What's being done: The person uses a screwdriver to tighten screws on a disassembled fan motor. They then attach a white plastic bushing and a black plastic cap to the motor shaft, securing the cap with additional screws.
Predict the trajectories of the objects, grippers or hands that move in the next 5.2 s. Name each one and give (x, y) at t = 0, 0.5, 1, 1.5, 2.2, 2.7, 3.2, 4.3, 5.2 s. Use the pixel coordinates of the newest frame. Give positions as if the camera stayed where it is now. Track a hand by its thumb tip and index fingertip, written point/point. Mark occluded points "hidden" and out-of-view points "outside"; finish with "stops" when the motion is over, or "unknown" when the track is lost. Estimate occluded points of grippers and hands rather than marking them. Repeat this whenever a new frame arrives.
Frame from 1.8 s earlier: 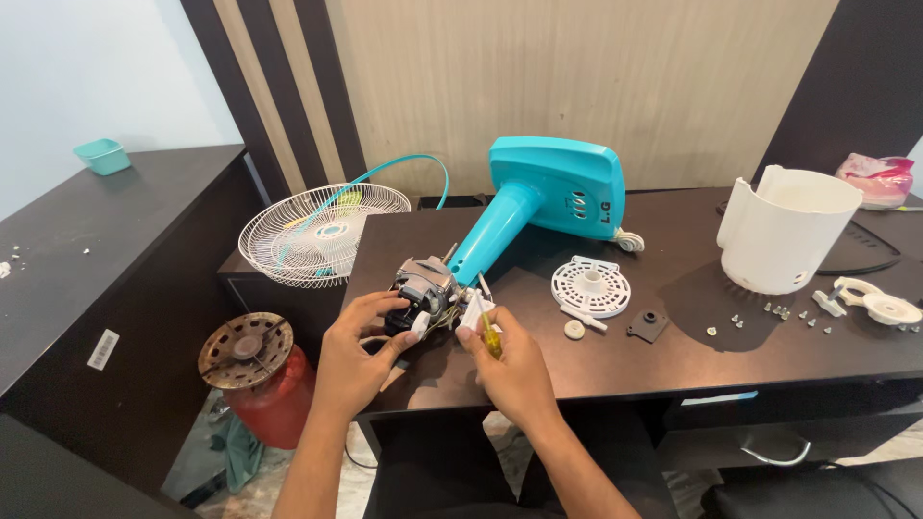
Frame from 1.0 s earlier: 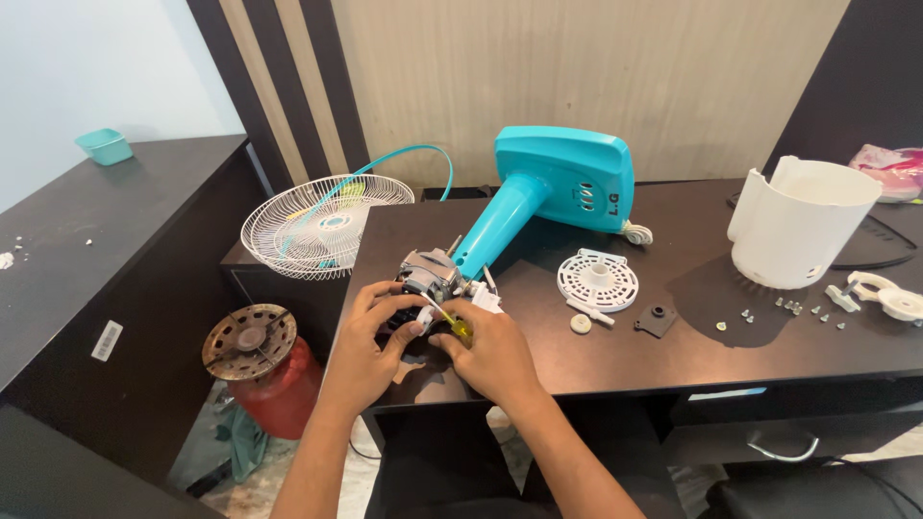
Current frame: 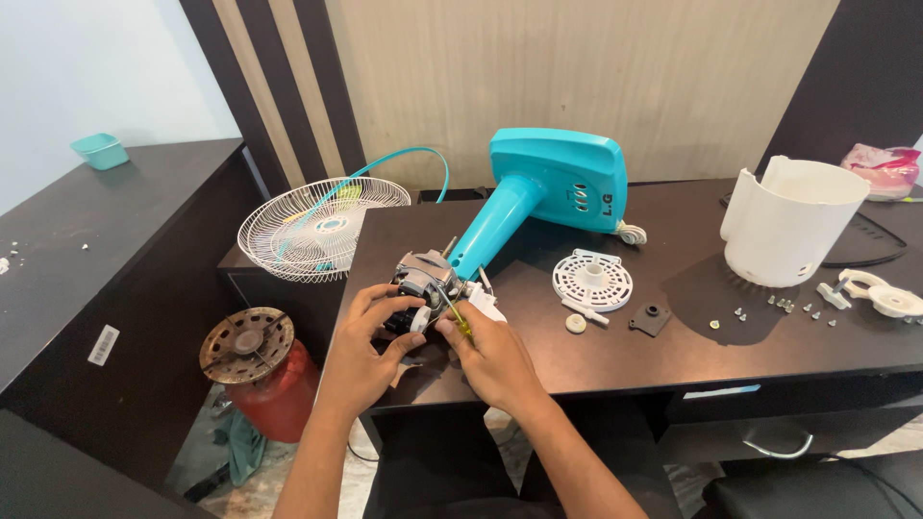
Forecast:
yellow-handled screwdriver: (459, 319) (491, 310) (495, 307) (513, 299) (523, 301) (522, 266) (467, 302) (460, 313) (459, 309)
left hand: (424, 340)/(420, 301) (427, 338)/(421, 303) (434, 341)/(417, 301) (441, 348)/(432, 304) (437, 344)/(432, 306) (437, 344)/(430, 305) (435, 342)/(427, 303) (426, 338)/(425, 307) (423, 334)/(434, 313)
right hand: (444, 327)/(446, 333) (471, 301)/(457, 315) (476, 301)/(459, 282) (498, 289)/(484, 269) (498, 290)/(479, 281) (511, 253)/(494, 254) (442, 295)/(435, 283) (442, 312)/(433, 298) (443, 311)/(442, 297)

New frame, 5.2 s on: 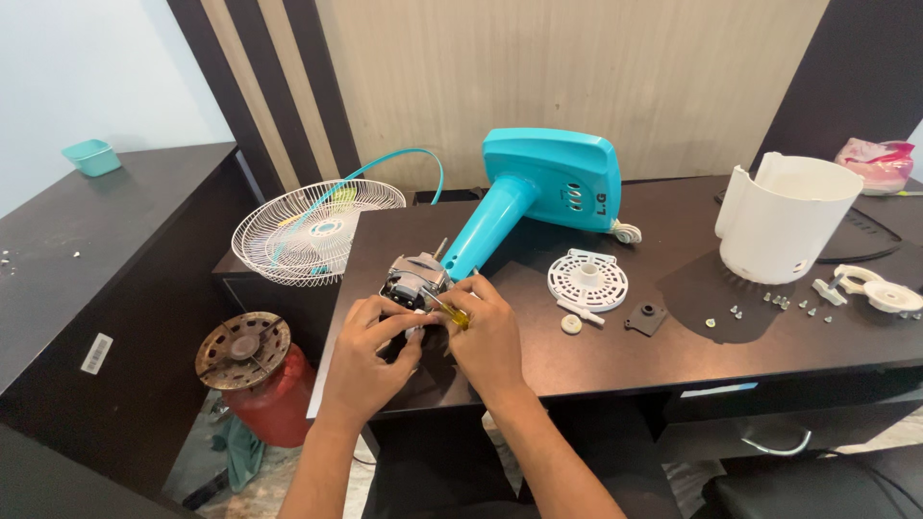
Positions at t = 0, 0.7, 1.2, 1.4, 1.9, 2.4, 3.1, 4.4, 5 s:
yellow-handled screwdriver: (453, 313) (712, 299) (742, 312) (742, 312) (656, 292) (449, 331) (446, 325) (449, 328) (459, 323)
right hand: (437, 316)/(435, 301) (682, 297)/(689, 287) (712, 319)/(731, 320) (709, 323)/(727, 321) (625, 298)/(633, 298) (428, 335)/(434, 327) (419, 331)/(425, 322) (424, 333)/(427, 323) (436, 327)/(435, 322)

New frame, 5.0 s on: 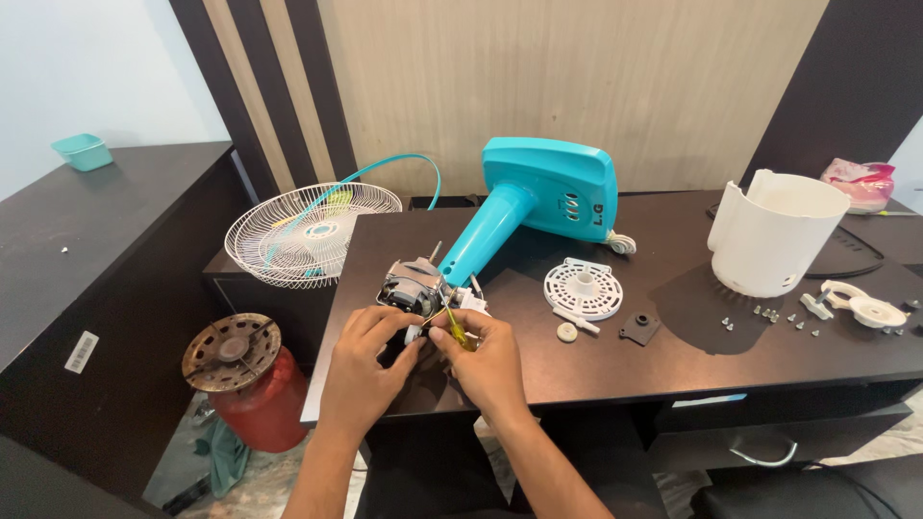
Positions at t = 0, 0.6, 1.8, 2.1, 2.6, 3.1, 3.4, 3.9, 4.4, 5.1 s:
left hand: (420, 344)/(417, 320) (425, 339)/(419, 315) (417, 344)/(411, 338) (407, 340)/(407, 333) (420, 337)/(410, 333) (416, 333)/(410, 317) stops
right hand: (433, 331)/(432, 326) (431, 329)/(430, 326) (417, 350)/(419, 348) (416, 355)/(416, 336) (418, 350)/(417, 340) (428, 335)/(429, 341) (430, 333)/(430, 336) (429, 332)/(425, 331) (430, 334)/(432, 327) (431, 333)/(439, 323)

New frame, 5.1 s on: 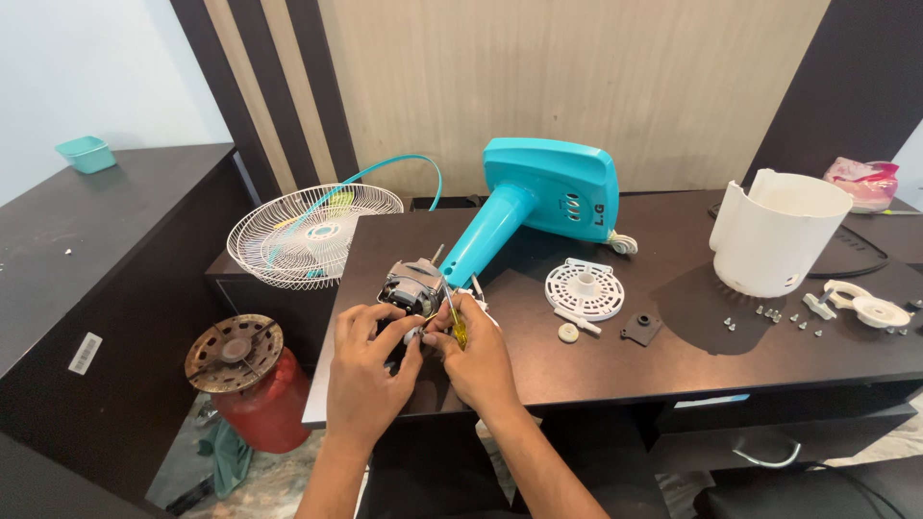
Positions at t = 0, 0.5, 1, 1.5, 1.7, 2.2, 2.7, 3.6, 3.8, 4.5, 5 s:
yellow-handled screwdriver: (459, 326) (460, 322) (453, 329) (445, 332) (445, 331) (448, 329) (452, 329) (466, 332) (469, 339) stops
right hand: (432, 334)/(440, 324) (428, 329)/(440, 317) (430, 328)/(428, 328) (428, 331)/(426, 327) (427, 329)/(427, 331) (429, 323)/(428, 334) (429, 334)/(434, 333) (444, 324)/(445, 322) (456, 345)/(460, 325) (466, 349)/(463, 338) (467, 354)/(462, 337)

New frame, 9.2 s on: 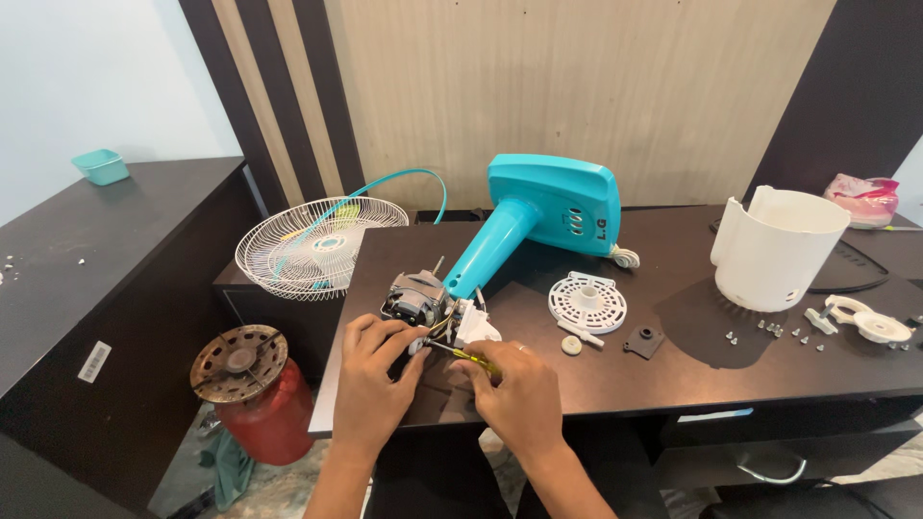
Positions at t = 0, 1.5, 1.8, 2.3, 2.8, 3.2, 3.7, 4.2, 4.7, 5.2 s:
right hand: (455, 363)/(468, 350) (456, 360)/(462, 356) (455, 361)/(463, 347) (456, 357)/(461, 350) (453, 359)/(458, 350) (454, 352)/(457, 352) (449, 362)/(459, 354) (445, 369)/(460, 351) (441, 371)/(457, 354) (447, 347)/(449, 354)

